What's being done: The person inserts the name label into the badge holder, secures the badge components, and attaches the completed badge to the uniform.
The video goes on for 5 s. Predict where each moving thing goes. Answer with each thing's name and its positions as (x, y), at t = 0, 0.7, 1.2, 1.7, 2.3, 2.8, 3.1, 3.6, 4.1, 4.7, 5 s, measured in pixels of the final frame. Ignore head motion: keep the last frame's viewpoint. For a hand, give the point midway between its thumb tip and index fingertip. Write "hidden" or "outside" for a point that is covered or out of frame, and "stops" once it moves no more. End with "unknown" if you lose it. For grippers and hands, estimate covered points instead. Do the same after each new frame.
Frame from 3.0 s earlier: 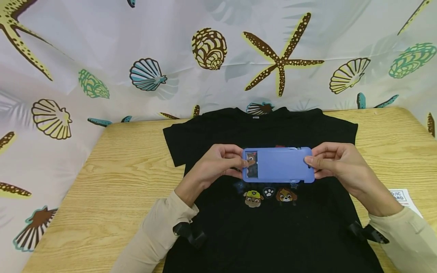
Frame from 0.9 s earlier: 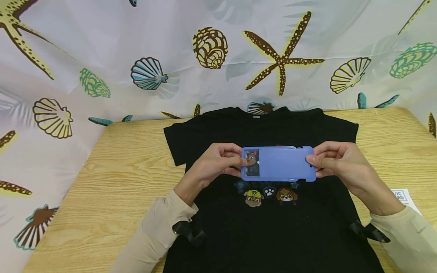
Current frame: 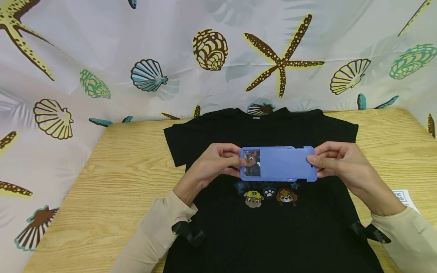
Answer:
blue badge holder frame with clear window: (267, 164) (266, 163) (265, 164) (263, 163) (263, 162) (261, 161) (259, 160) (258, 159) (253, 156) (236, 142) (236, 142)
solid blue badge back cover: (289, 164) (289, 163) (289, 164) (290, 163) (291, 162) (292, 161) (293, 161) (294, 159) (297, 157) (300, 155) (298, 163)
left hand: (231, 158) (230, 157) (229, 158) (228, 156) (227, 155) (226, 155) (225, 153) (223, 153) (219, 150) (205, 140) (204, 140)
right hand: (290, 157) (291, 156) (290, 156) (291, 155) (292, 154) (293, 154) (294, 153) (295, 153) (298, 151) (301, 150) (296, 156)

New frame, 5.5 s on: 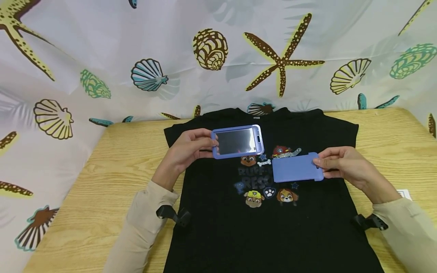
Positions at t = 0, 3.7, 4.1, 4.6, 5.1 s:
blue badge holder frame with clear window: (238, 142) (254, 172) (255, 171) (257, 169) (263, 168)
solid blue badge back cover: (298, 168) (292, 178) stops
white printed ID card label: (406, 196) hidden (365, 166) (337, 162) (313, 160)
left hand: (205, 140) (217, 163) (218, 163) (221, 162) (228, 164)

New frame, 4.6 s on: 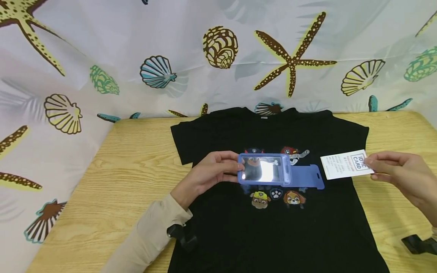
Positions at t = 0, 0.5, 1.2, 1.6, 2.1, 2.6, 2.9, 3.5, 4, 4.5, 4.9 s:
blue badge holder frame with clear window: (265, 169) (270, 169) (276, 175) (277, 175) (277, 176) (277, 176) (278, 177) (280, 179) (280, 179) (273, 169) (265, 159)
white printed ID card label: (347, 165) (324, 162) (311, 167) (304, 169) (296, 171) (293, 172) (289, 174) (283, 177) (278, 179) (270, 169) (262, 159)
left hand: (228, 162) (234, 164) (239, 169) (240, 169) (240, 171) (241, 170) (241, 171) (242, 172) (242, 172) (236, 164) (229, 157)
right hand: (338, 158) (318, 159) (304, 161) (300, 162) (293, 163) (290, 163) (287, 165) (280, 169) (276, 170) (292, 161) (296, 169)

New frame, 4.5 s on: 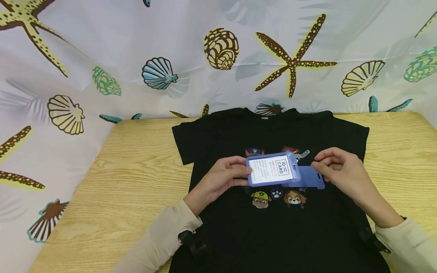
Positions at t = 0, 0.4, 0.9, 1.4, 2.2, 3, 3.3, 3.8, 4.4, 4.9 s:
blue badge holder frame with clear window: (273, 169) (266, 159) (267, 163) (267, 165) (266, 162) (266, 168) stops
solid blue badge back cover: (304, 177) (304, 177) (303, 176) (302, 177) (307, 169) (319, 157) (309, 165) (309, 164) (308, 165) (307, 168)
white printed ID card label: (270, 169) (263, 160) (265, 164) (265, 165) (263, 163) (263, 169) stops
left hand: (237, 164) (229, 157) (231, 159) stops
right hand: (292, 161) (297, 170) (294, 170) (295, 171) (301, 161) (318, 152) (309, 158) (309, 159) (308, 161) (307, 163)

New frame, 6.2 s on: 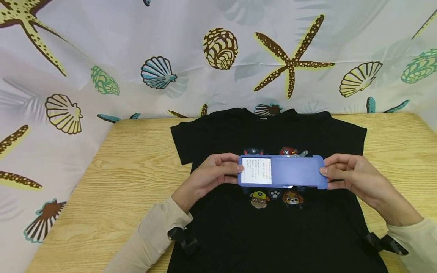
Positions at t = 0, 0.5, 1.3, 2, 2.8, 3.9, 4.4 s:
blue badge holder frame with clear window: (265, 171) (266, 172) (267, 174) (268, 175) (270, 176) stops
solid blue badge back cover: (299, 172) (298, 173) (298, 174) (296, 175) (294, 176) (290, 178) (289, 179)
left hand: (228, 163) (229, 164) (230, 166) (232, 167) (233, 168) stops
right hand: (300, 166) (299, 167) (298, 168) (296, 169) (294, 170) (291, 172) (290, 173)

